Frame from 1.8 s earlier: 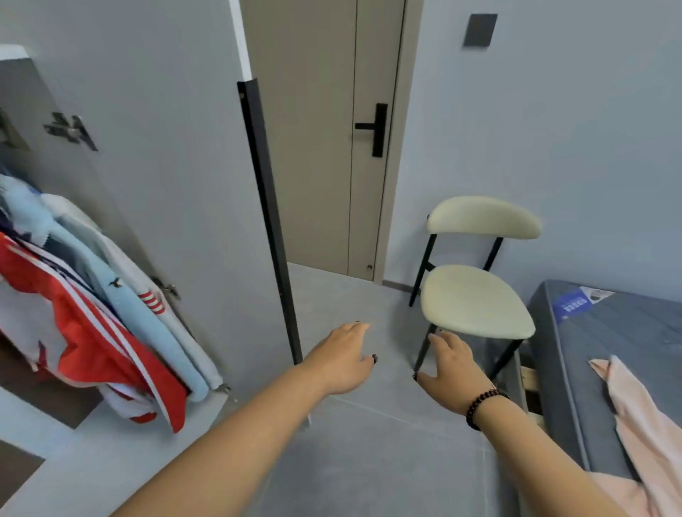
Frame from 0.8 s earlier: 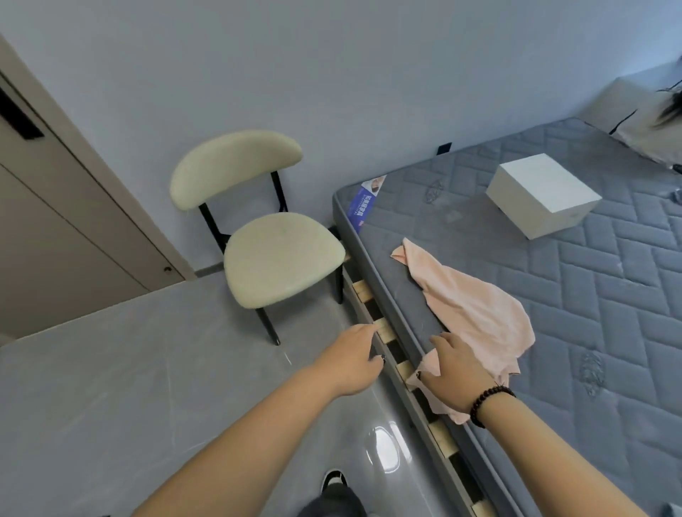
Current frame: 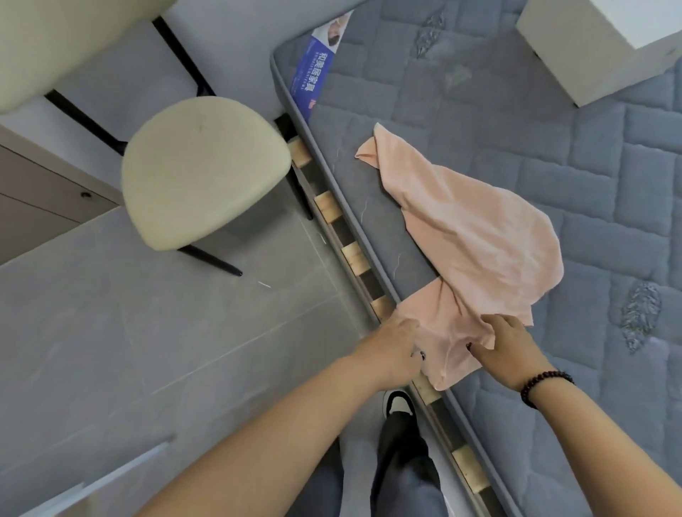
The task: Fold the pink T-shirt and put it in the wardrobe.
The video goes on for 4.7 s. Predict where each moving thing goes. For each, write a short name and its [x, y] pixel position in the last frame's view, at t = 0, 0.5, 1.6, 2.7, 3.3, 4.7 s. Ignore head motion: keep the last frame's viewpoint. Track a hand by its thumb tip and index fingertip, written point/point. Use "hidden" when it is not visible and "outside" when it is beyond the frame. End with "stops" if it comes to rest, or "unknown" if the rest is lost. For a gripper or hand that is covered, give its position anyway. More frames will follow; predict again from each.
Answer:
pink T-shirt: [469, 247] [473, 245] [155, 255] hidden hidden hidden
left hand: [418, 348]/[416, 321] [442, 339]/[442, 322] outside/[21, 246] unknown
right hand: [472, 344]/[481, 316] [493, 344]/[482, 327] outside unknown

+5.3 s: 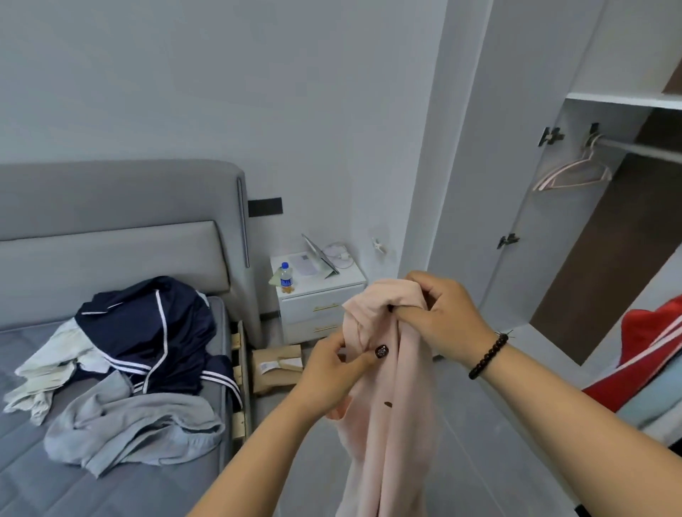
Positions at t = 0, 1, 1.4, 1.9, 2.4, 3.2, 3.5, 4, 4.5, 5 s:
pink T-shirt: [389, 400] [370, 390] [381, 388] [329, 442] outside outside outside [92, 455] outside outside
left hand: [383, 351]/[378, 347] [340, 358]/[323, 353] [297, 350]/[301, 350] [275, 404]/[272, 395] outside outside outside outside outside outside
right hand: [397, 306]/[401, 311] [421, 279]/[417, 288] [440, 326]/[439, 337] [408, 376]/[413, 405] [263, 441]/[281, 505] outside outside [141, 351]/[147, 341] outside/[149, 507] outside

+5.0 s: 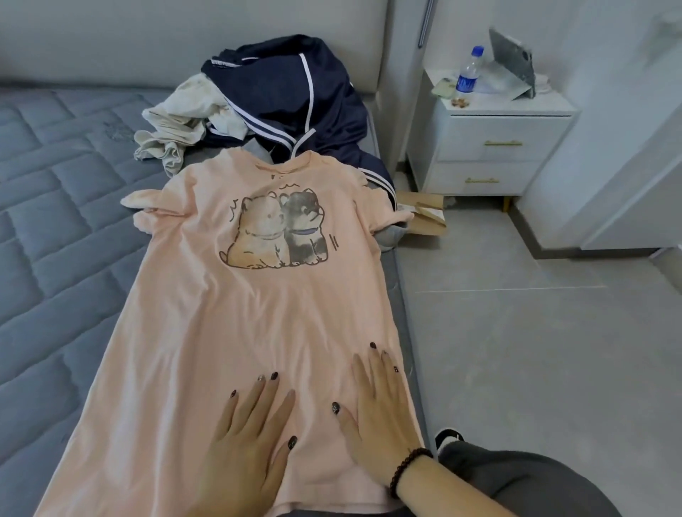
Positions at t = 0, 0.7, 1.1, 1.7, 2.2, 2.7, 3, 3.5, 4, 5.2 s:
pink T-shirt: [261, 314] [264, 316] [280, 329] [284, 334] [284, 334] [284, 334] [284, 334] [284, 334] [273, 316] [272, 325]
left hand: [288, 434]/[289, 395] [234, 499]/[259, 442] outside/[215, 503] outside outside outside/[165, 483] [281, 416]/[271, 361] [290, 300]/[281, 271] [288, 306]/[282, 279] [287, 305]/[280, 280]
right hand: [340, 405]/[357, 361] [413, 452]/[411, 457] outside/[455, 509] outside/[358, 500] outside outside [373, 501]/[348, 481] [385, 359]/[384, 344] [389, 220]/[399, 226] [331, 258]/[317, 239]

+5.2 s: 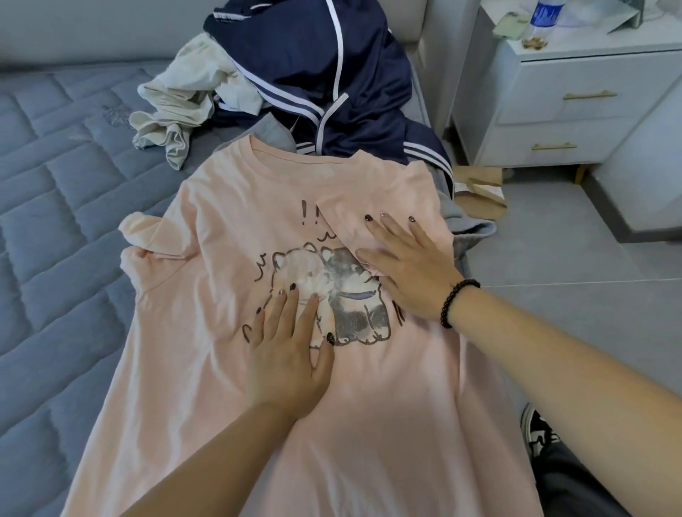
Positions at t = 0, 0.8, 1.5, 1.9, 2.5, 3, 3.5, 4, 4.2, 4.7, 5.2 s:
pink T-shirt: [304, 357] [306, 364] [281, 332] [249, 301] [249, 277] [233, 274] [294, 263] [304, 283] [317, 297] stops
left hand: [323, 339]/[311, 301] [277, 316]/[251, 287] [126, 269]/[109, 263] [129, 259]/[102, 257] [106, 273]/[102, 270] [102, 259]/[56, 253] [200, 285]/[215, 248] [208, 272]/[225, 255] [215, 266]/[217, 236] [245, 278]/[225, 227] [205, 201]/[172, 172]
right hand: [379, 272]/[359, 246] [359, 334]/[362, 297] [323, 321]/[312, 309] [152, 229]/[146, 227] [168, 202]/[154, 197] [105, 204]/[108, 208] [209, 200]/[214, 183] [282, 205]/[272, 193] [323, 180]/[307, 162] [350, 216]/[359, 204] [381, 188]/[383, 168]

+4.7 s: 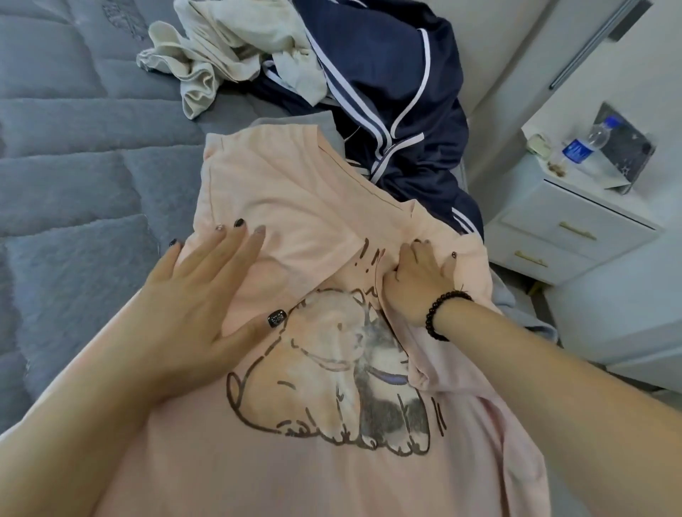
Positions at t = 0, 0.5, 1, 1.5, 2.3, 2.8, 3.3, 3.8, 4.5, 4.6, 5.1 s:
pink T-shirt: [325, 368] [325, 368] [336, 327] [339, 397] outside outside hidden outside outside outside outside
left hand: [272, 312]/[263, 227] [257, 184]/[221, 122] [293, 160]/[278, 125] [249, 266]/[271, 259] unknown
right hand: [394, 267]/[399, 255] [429, 247]/[432, 225] [435, 239]/[438, 220] [459, 298]/[467, 300] outside outside outside outside outside outside outside

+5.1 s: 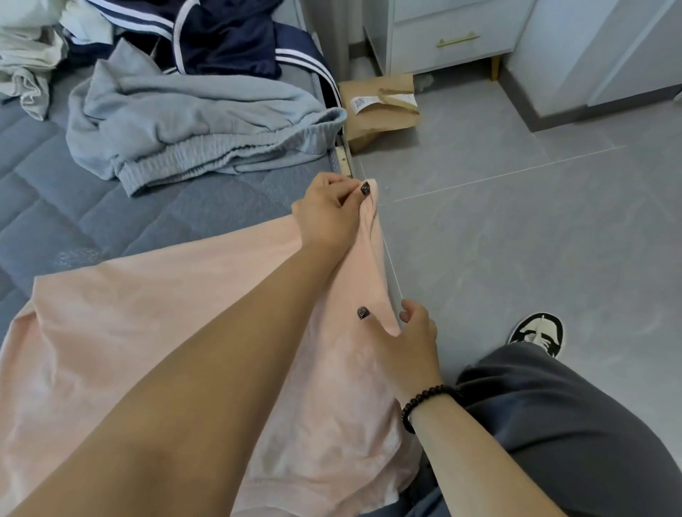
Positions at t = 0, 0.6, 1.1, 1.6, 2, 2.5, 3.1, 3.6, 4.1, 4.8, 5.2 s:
pink T-shirt: [234, 357] [230, 391] [230, 391] [255, 400] [241, 388] [229, 388] [218, 390] [218, 390] [220, 382] [251, 372] [232, 381]
left hand: [359, 182]/[364, 181] [164, 329]/[114, 307] [14, 441]/[21, 394] [49, 439]/[39, 392] [54, 437]/[42, 390] [53, 438]/[43, 392] [37, 442]/[31, 394] [44, 419]/[27, 396] [368, 254]/[339, 217] [371, 249]/[353, 200] [348, 230]/[332, 203]
right hand: [362, 309]/[391, 301] [346, 321]/[313, 322] [58, 319]/[47, 315] [43, 294]/[31, 287] [17, 285]/[26, 280] [16, 292]/[18, 275] [188, 369]/[194, 315] [321, 403]/[349, 335] [367, 400]/[382, 381] [375, 375]/[388, 367] [388, 387]/[417, 411]

